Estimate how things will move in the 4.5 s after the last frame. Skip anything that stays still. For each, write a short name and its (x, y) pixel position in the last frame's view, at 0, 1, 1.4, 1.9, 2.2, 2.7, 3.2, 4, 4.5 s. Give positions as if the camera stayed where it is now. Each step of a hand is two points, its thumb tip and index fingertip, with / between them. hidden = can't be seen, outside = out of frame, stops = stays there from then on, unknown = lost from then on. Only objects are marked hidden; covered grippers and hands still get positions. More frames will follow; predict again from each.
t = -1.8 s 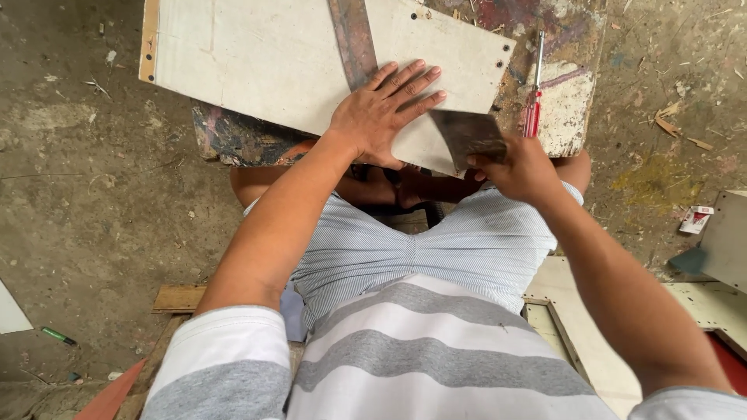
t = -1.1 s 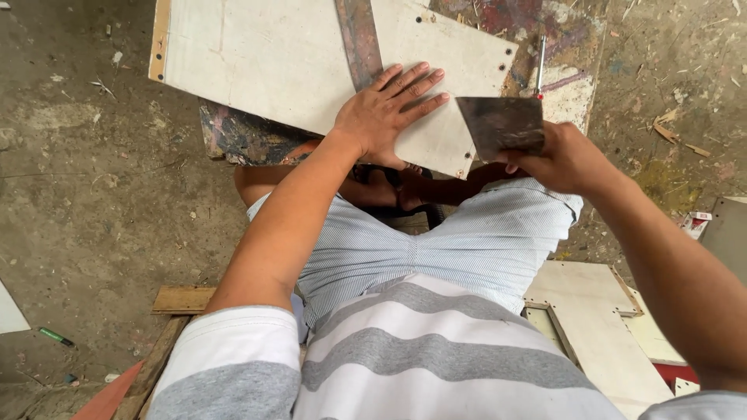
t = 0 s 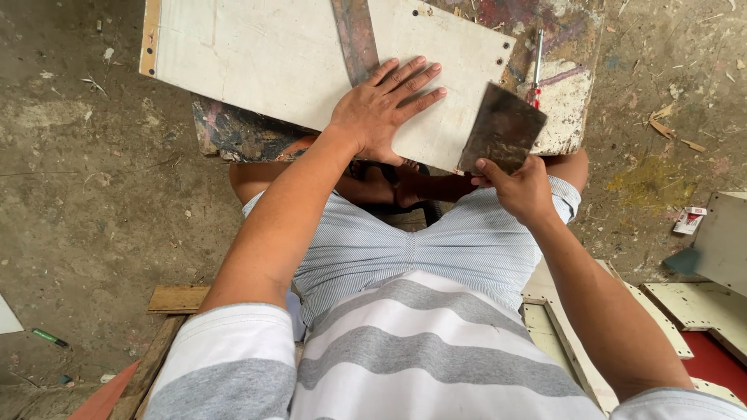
rectangular metal scraper: (502, 131) (495, 117) (474, 106) (479, 133) (486, 135) (499, 127) (526, 119) (513, 211) (490, 218)
right hand: (478, 162)/(479, 161) (501, 157)/(511, 86) (467, 116)/(471, 63) (469, 148)/(464, 120) (466, 168)/(466, 145) (471, 163)/(456, 150) (462, 161)/(452, 149) (463, 167)/(480, 154) (460, 169)/(483, 175)

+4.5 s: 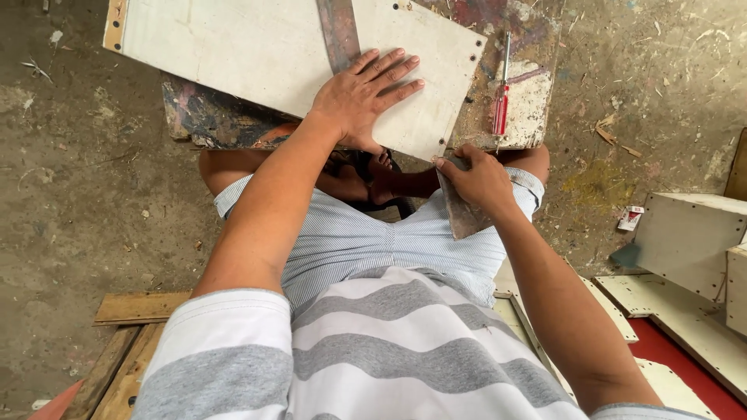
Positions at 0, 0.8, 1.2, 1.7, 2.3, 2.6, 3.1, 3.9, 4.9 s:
rectangular metal scraper: (465, 208) (444, 207) (470, 201) (467, 205) (440, 208) (457, 208) (453, 209) (468, 253) (459, 208)
left hand: (383, 159)/(422, 82) (383, 158)/(422, 80) (388, 161)/(422, 80) (388, 159)/(422, 80) (387, 161)/(422, 80) (387, 161)/(422, 80) (384, 158)/(422, 80) (403, 174)/(434, 123) (428, 156)/(424, 157)
right hand: (437, 160)/(457, 167) (428, 166)/(433, 177) (445, 156)/(460, 149) (437, 158)/(451, 149) (433, 162)/(437, 174) (440, 160)/(452, 160) (433, 171)/(433, 180) (423, 220)/(417, 200) (446, 162)/(454, 158)

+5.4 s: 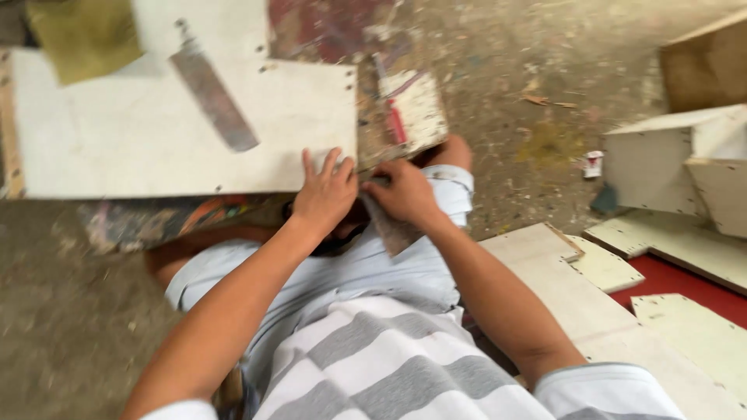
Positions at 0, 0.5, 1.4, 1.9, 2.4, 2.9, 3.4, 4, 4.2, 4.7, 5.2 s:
rectangular metal scraper: (391, 224) (400, 217) (373, 229) (360, 232) (376, 218) (436, 160) (401, 26) (374, 35) stops
left hand: (346, 185)/(347, 183) (354, 213)/(345, 207) (335, 191)/(327, 160) (333, 188)/(327, 160) (333, 192)/(328, 163) (353, 189)/(348, 181) (345, 181)/(348, 175) (353, 180)/(345, 180) (352, 180)/(345, 180) (346, 180)/(345, 178) (346, 185)/(347, 178)
right hand: (365, 185)/(373, 177) (378, 177)/(381, 173) (359, 189)/(365, 186) (361, 189)/(365, 190) (368, 174)/(369, 191) (455, 160)/(456, 144) (416, 48)/(422, 41) (364, 133)/(366, 121) (367, 126)/(372, 122) (362, 185)/(358, 180) (359, 184)/(356, 180)

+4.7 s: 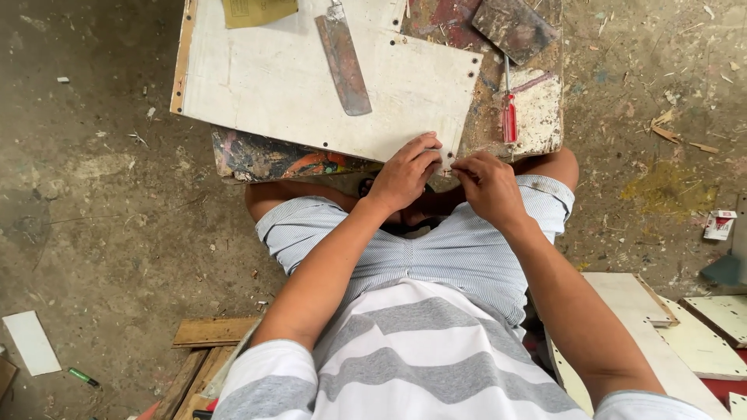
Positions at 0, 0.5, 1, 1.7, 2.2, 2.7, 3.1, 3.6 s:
red-handled screwdriver: (509, 100) (509, 100) (509, 100) (509, 100) (509, 100) (507, 101) (507, 106) (528, 179)
left hand: (439, 165)/(439, 163) (439, 170)/(442, 162) (438, 174)/(446, 167) (277, 107)/(256, 83) (229, 104)/(187, 105) (381, 149)/(379, 139) (469, 178)/(465, 167) (472, 170)/(465, 170)
right hand: (456, 173)/(454, 167) (452, 171)/(451, 167) (451, 177)/(452, 172) (447, 170)/(470, 190) (455, 164)/(464, 188) (495, 137)/(518, 118) (509, 134)/(514, 105) (536, 189)/(531, 175)

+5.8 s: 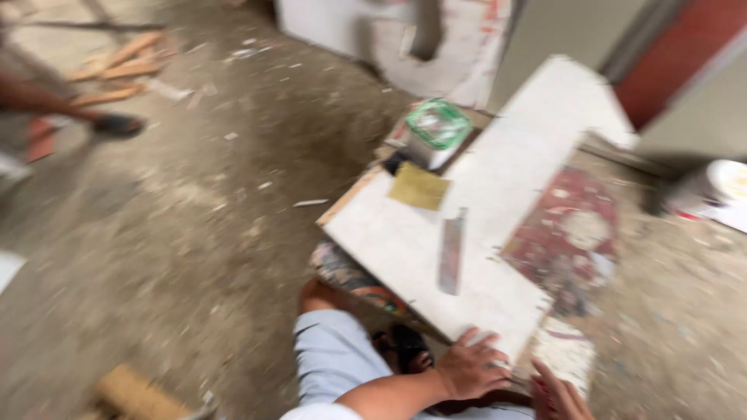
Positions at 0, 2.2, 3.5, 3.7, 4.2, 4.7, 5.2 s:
left hand: (513, 382)/(506, 373) (499, 363)/(504, 358) (493, 369)/(498, 366) (493, 370)/(497, 364) (491, 370)/(497, 365) (504, 375)/(502, 370) (506, 376)/(505, 371)
right hand: (532, 385)/(537, 361) (536, 352)/(537, 332) (513, 373)/(528, 375) (506, 374)/(522, 359) (536, 389)/(530, 363) (540, 383)/(541, 374) (546, 390)/(534, 375)

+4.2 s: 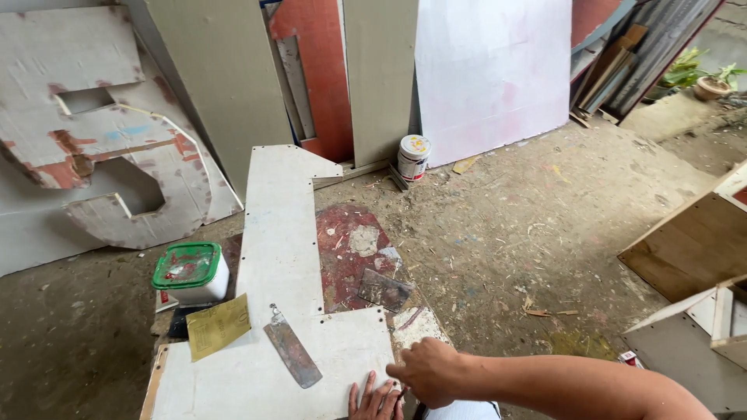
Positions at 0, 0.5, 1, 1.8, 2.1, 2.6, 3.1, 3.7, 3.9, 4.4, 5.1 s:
left hand: (399, 401)/(399, 392) (403, 397)/(400, 394) (401, 399)/(399, 394) (405, 401)/(399, 397) (404, 401)/(399, 397) (402, 404)/(400, 398) (406, 406)/(398, 396) (398, 409)/(390, 404) outside/(404, 374) (399, 418)/(404, 382) (402, 418)/(408, 381)
right hand: (418, 386)/(402, 372) (417, 379)/(412, 372) (425, 378)/(412, 376) (427, 381)/(423, 382) (426, 386)/(425, 385) (414, 392)/(417, 385) (415, 385)/(421, 386) (414, 381)/(405, 386) (420, 390)/(418, 388) (417, 376)/(422, 380) (413, 399)/(412, 392)

